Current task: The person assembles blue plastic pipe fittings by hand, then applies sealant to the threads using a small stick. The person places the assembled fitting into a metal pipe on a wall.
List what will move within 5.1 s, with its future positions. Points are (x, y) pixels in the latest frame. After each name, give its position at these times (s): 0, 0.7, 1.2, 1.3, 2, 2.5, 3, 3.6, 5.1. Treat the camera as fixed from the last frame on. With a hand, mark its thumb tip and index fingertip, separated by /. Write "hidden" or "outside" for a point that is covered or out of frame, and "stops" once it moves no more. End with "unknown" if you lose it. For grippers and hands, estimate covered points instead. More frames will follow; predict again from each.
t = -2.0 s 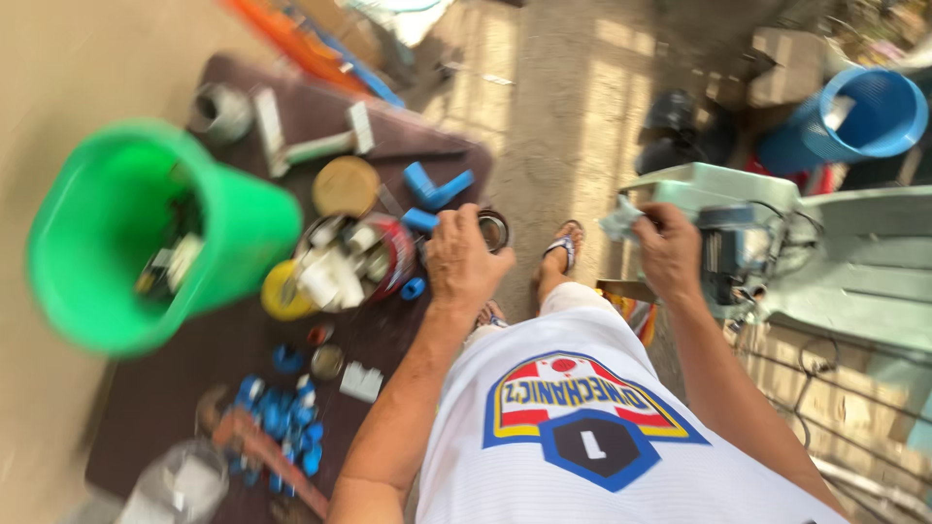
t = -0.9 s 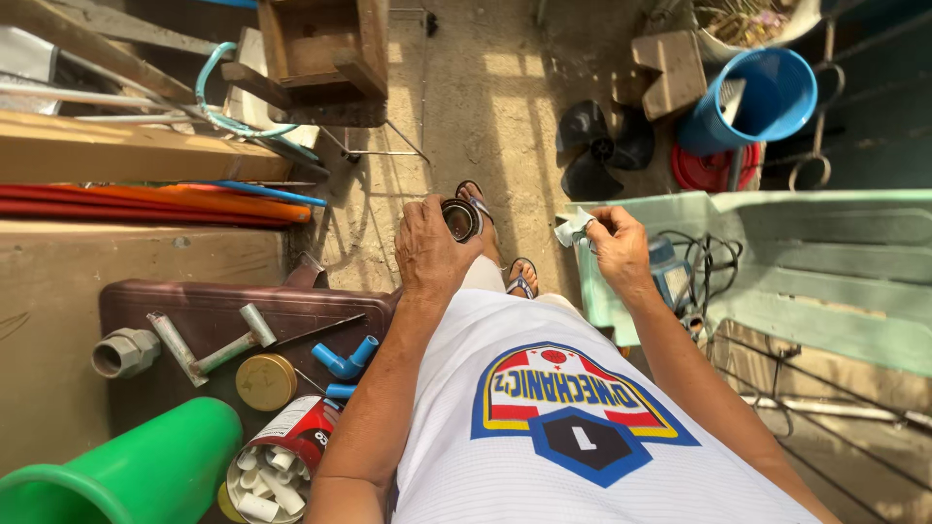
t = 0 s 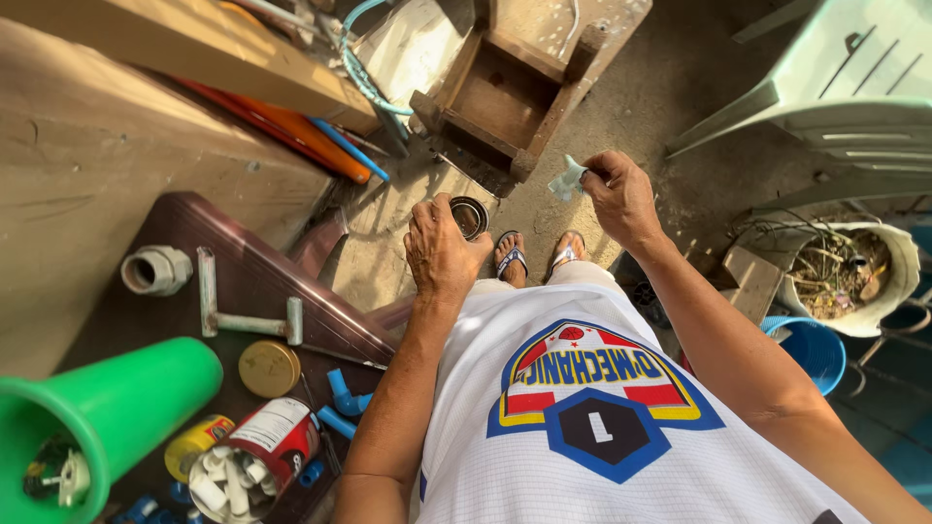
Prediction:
small open tin can: (466, 218) (459, 190) (476, 56) (479, 48) (502, 81) stops
light blue rag: (566, 179) (560, 93) (587, 87) (586, 80) (520, 52) (543, 98) (543, 98) (543, 98) (367, 409)
left hand: (484, 237)/(447, 200) (484, 195)/(431, 171) (497, 72)/(451, 42) (496, 68)/(455, 33) (495, 97)/(454, 90) (491, 295)/(474, 303) (460, 378)/(448, 384) (478, 335)/(462, 333) (346, 471)/(333, 473)
right hand: (582, 176)/(581, 176) (571, 92)/(571, 91) (599, 89)/(599, 89) (598, 85)/(598, 86) (547, 71)/(551, 55) (595, 206)/(593, 200) (501, 259)/(514, 252) (577, 89)/(573, 76) (347, 475)/(334, 475)

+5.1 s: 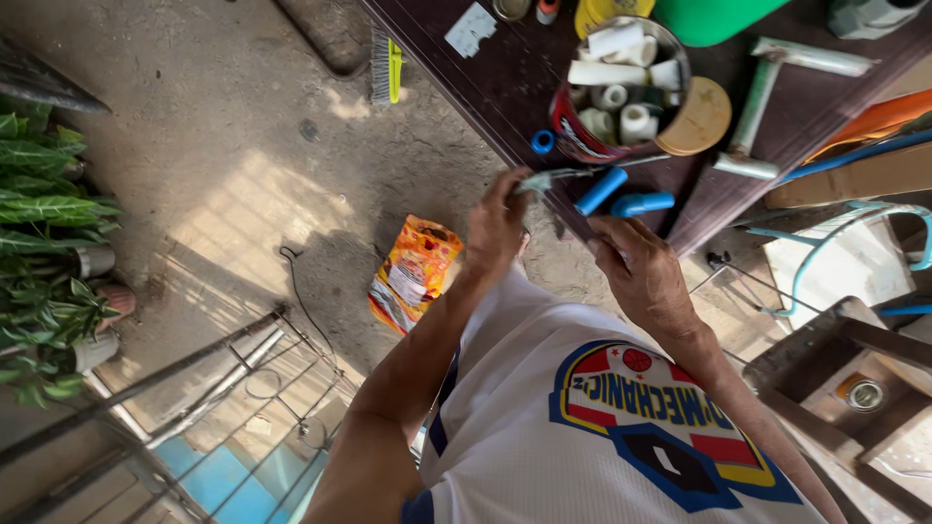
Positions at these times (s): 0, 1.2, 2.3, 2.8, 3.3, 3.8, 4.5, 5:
light blue rag: (536, 183) (495, 105) (560, 165) (640, 227) (720, 262) (747, 339) (915, 478) (930, 446)
left hand: (532, 193)/(528, 173) (489, 100)/(493, 92) (551, 171)/(553, 164) (633, 229)/(635, 216) (604, 218)/(601, 210) (643, 249)/(644, 241) (732, 324)/(729, 314) (721, 323)/(715, 310)
right hand: (596, 242)/(594, 223) (576, 231)/(581, 217) (588, 230)/(594, 216) (645, 243)/(647, 237) (729, 289)/(728, 288) (744, 368)/(747, 368) (864, 477)/(859, 474) (880, 450)/(886, 451)

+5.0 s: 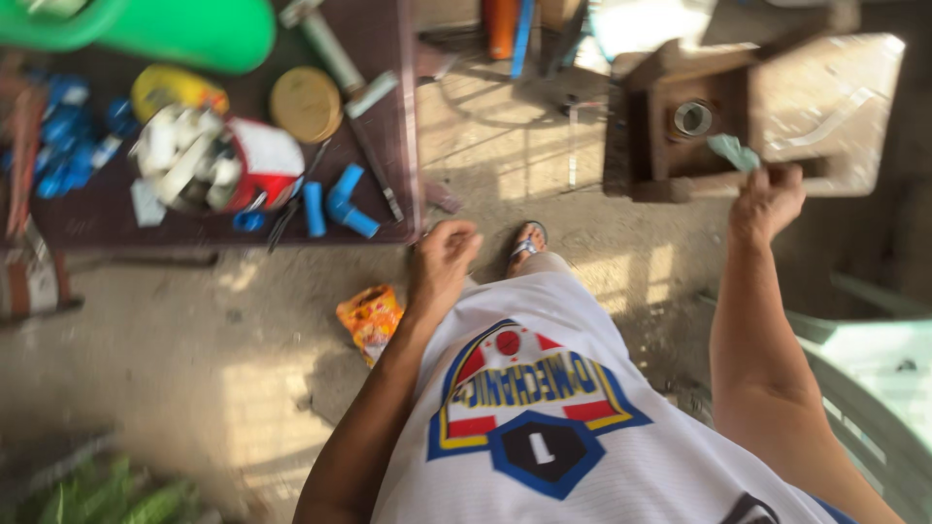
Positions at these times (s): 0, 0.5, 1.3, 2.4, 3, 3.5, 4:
light blue rag: (734, 151) (670, 181) stops
short straight blue pipe: (315, 208) (315, 208) (343, 227) (378, 255) (429, 248) (374, 182) (374, 186)
blue elbow pipe assembly: (342, 205) (342, 205) (342, 205) (342, 205) (347, 211) (288, 267) (287, 261)
left hand: (475, 239)/(469, 231) (418, 217)/(416, 219) (326, 242)/(330, 235) (332, 271)/(343, 260) (348, 203)/(328, 187) (275, 261)/(288, 251) (280, 263)/(287, 246)
right hand: (760, 164)/(765, 160) (594, 254)/(597, 264) (373, 241)/(377, 223) (372, 255)/(381, 249) (399, 263)/(415, 249) (338, 203)/(354, 189) (344, 219)/(349, 178)

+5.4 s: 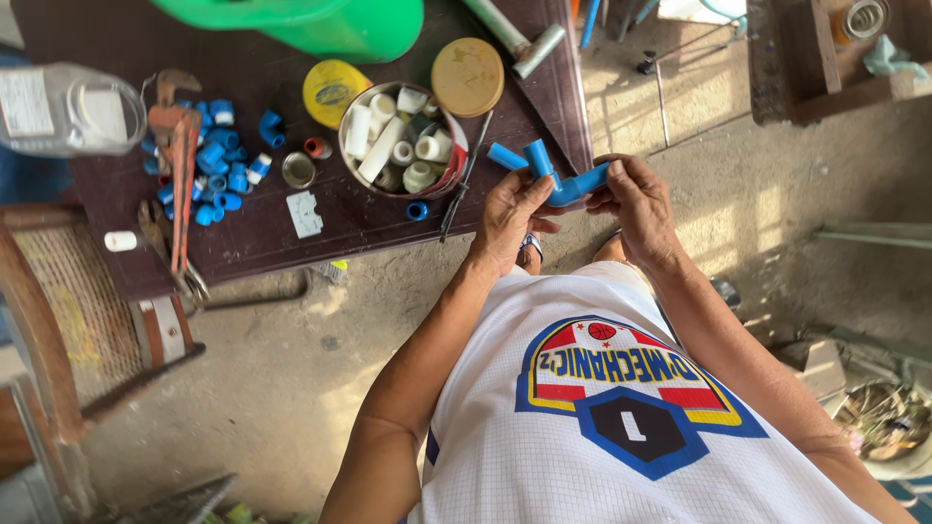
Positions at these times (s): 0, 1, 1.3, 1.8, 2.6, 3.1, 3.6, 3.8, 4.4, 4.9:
blue elbow pipe assembly: (559, 183) outside outside outside outside outside outside (921, 445) (783, 459) (737, 444)
left hand: (546, 182)/(552, 179) (921, 323)/(925, 299) outside outside outside outside outside outside/(917, 424) (797, 433)/(784, 418) (724, 422)/(715, 412)
right hand: (616, 164)/(595, 164) outside/(914, 293) outside outside outside outside outside (911, 451)/(903, 440) (780, 458)/(774, 454) (734, 444)/(730, 445)

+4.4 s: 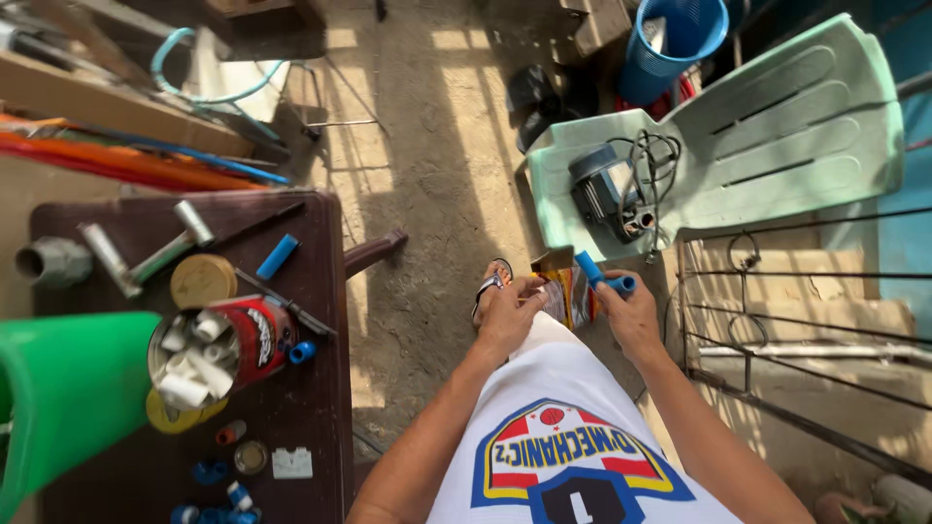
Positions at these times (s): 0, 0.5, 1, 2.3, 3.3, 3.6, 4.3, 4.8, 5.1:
blue elbow pipe assembly: (603, 278) (604, 278) (625, 220) (634, 161) stops
left hand: (547, 293)/(542, 280) (557, 306)/(555, 297) (612, 236)/(600, 223) (625, 216)/(617, 212) stops
right hand: (598, 283)/(602, 275) (600, 284)/(609, 277) (622, 229)/(628, 222) (627, 169)/(636, 162) stops

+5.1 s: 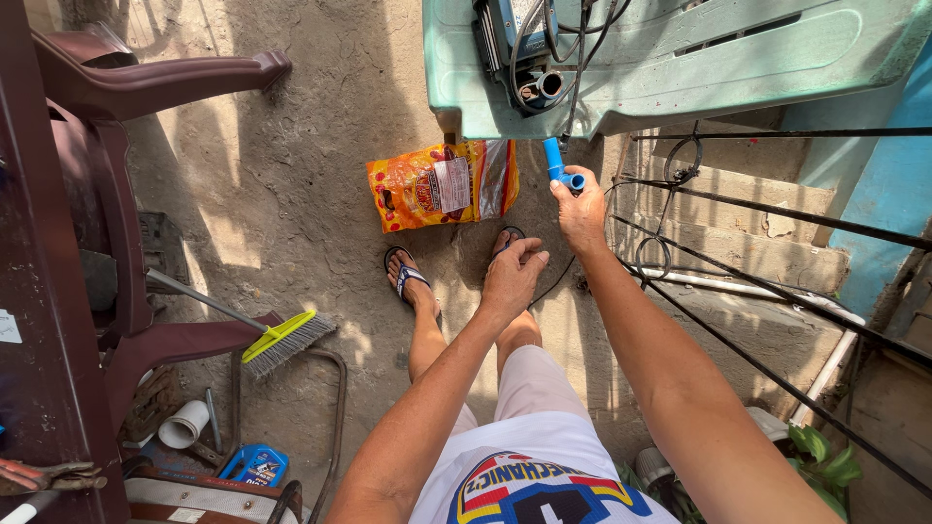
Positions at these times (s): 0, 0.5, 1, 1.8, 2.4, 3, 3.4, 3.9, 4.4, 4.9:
blue elbow pipe assembly: (561, 169) (561, 181) (488, 279) (166, 446) outside outside outside outside outside outside
left hand: (545, 254)/(536, 243) (532, 260)/(524, 246) (417, 364)/(417, 344) (156, 428)/(192, 413) (1, 365)/(34, 353) outside outside outside outside outside
right hand: (552, 184)/(562, 173) (553, 196)/(562, 186) (485, 298)/(496, 279) (157, 493)/(158, 464) outside outside outside outside outside outside

